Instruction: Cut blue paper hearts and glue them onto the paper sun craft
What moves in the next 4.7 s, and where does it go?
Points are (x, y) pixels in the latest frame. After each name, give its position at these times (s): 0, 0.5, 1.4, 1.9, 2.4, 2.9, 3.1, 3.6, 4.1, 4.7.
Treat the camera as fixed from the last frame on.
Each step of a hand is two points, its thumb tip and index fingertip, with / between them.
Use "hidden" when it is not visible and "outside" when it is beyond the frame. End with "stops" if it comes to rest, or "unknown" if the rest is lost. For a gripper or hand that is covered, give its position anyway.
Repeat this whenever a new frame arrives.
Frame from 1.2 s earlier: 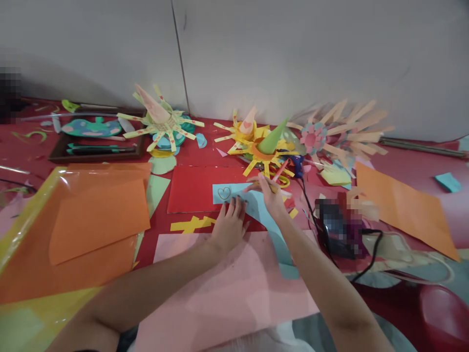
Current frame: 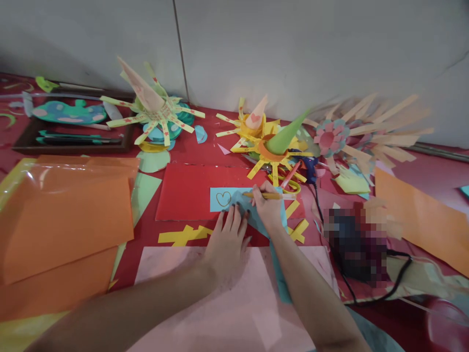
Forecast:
yellow pen: (268, 196) (265, 195) (264, 194) (275, 192) (270, 195) (271, 198) (274, 201) (272, 206) (268, 208) (306, 194)
right hand: (253, 183)/(260, 197) (249, 184)/(254, 198) (247, 190)/(257, 199) (258, 185)/(265, 196) (255, 184)/(261, 198) (259, 187)/(264, 199) (260, 192)/(264, 202) (257, 197)/(265, 209) (253, 199)/(261, 211) (308, 177)/(302, 189)

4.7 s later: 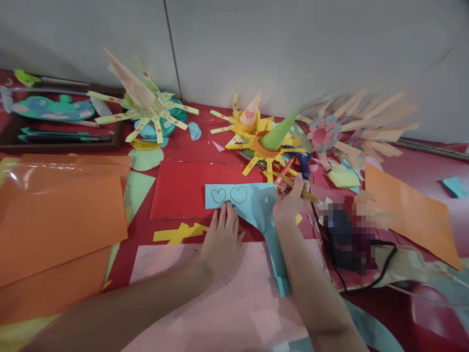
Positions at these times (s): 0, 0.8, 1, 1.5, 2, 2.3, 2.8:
yellow pen: (299, 190) (269, 195) (275, 190) (289, 131) (297, 163) (338, 152) (320, 164)
yellow paper sun with green cone: (268, 145) (268, 145) (268, 145) (267, 143) (252, 151) (230, 166) (216, 205)
left hand: (241, 230)/(236, 208) (241, 232)/(234, 207) (239, 232)/(232, 208) (245, 229)/(249, 205) (271, 162)/(265, 103) (239, 155)/(237, 130) (208, 204)/(242, 164)
right hand: (301, 173)/(296, 185) (262, 179)/(259, 178) (273, 175)/(267, 176) (279, 120)/(283, 124) (275, 120)/(285, 127) (318, 121)/(308, 127) (286, 137)/(279, 135)

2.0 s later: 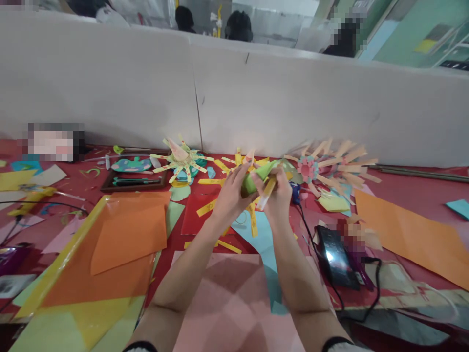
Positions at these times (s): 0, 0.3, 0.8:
yellow pen: (267, 192) (291, 185) (277, 192)
yellow paper sun with green cone: (248, 186) (236, 195) (228, 219)
left hand: (258, 192)/(251, 162) (240, 188)/(240, 173) (223, 213)/(243, 193)
right hand: (253, 173)/(261, 174) (276, 171)/(275, 172) (258, 180)/(258, 179)

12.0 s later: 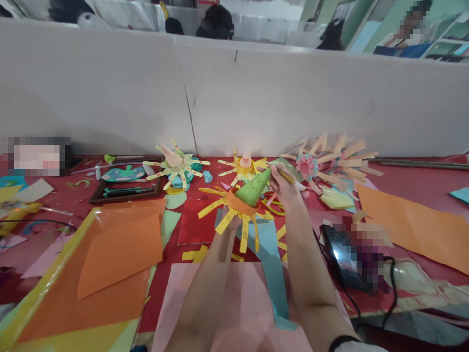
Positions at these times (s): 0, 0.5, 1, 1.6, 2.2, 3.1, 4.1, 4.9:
blue paper with drawn hearts: (265, 238) (265, 238) (265, 238) (258, 236) (264, 238) (262, 236) (228, 193) (239, 171)
yellow pen: (289, 178) (334, 175) (280, 170) (244, 187) hidden hidden hidden hidden
yellow paper sun with green cone: (244, 198) (280, 165) stops
yellow-handled scissors: (271, 205) (271, 205) (271, 205) (271, 205) (267, 203) (272, 197) (274, 192) (295, 175)
right hand: (272, 166)/(271, 170) (332, 151)/(328, 154) (272, 171)/(273, 161) (247, 188)/(246, 180) (270, 190)/(266, 186) (276, 202)/(276, 191) (249, 190)/(257, 191) (265, 170)/(276, 177)

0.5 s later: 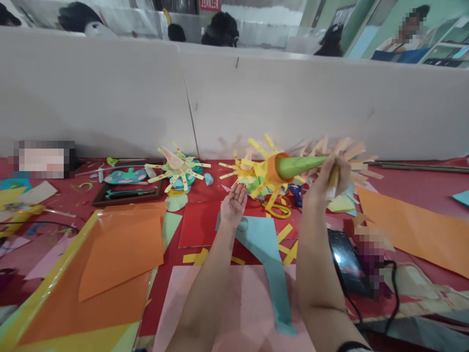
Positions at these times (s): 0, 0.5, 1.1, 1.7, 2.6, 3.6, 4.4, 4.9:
blue paper with drawn hearts: (264, 239) (264, 239) (259, 239) (265, 240) (262, 239) (229, 196) (240, 174) (243, 180)
yellow pen: (333, 179) (281, 173) (245, 189) hidden hidden hidden hidden hidden
yellow-handled scissors: (270, 207) (270, 207) (270, 207) (268, 206) (273, 200) (274, 196) (295, 179) (293, 194)
left hand: (234, 193)/(237, 184) (231, 190)/(233, 182) (222, 220)/(218, 222) (224, 225)/(223, 230) (220, 222)/(220, 224) (212, 180)/(214, 180) (255, 207)/(248, 222) (254, 183)/(257, 185)
right hand: (332, 155)/(328, 158) (273, 174)/(274, 164) (248, 191)/(247, 182) (270, 193)/(266, 189) (276, 205)/(277, 193) (250, 193)/(258, 194) (266, 173)/(276, 180) (258, 183)/(266, 184)

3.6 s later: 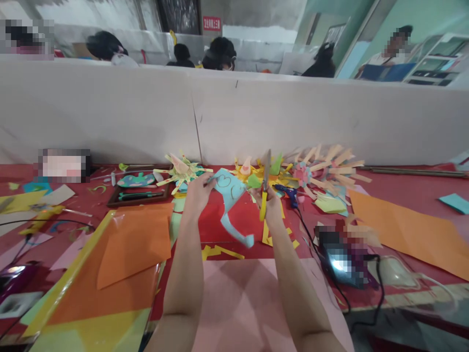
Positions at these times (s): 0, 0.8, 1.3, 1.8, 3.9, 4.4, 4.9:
blue paper with drawn hearts: (230, 194) (240, 177) (242, 182) (230, 182) hidden (224, 189) (224, 190)
yellow-handled scissors: (265, 190) (280, 177) (278, 187) (269, 193) (252, 204) (252, 204) hidden
left hand: (216, 181)/(217, 182) (253, 204)/(247, 217) (252, 184)/(255, 186) (242, 186)/(242, 185) unknown
right hand: (248, 193)/(256, 194) (262, 176)/(271, 182) (255, 184)/(262, 185) (250, 192)/(257, 197) (242, 209)/(248, 219) (243, 208)/(247, 219) unknown

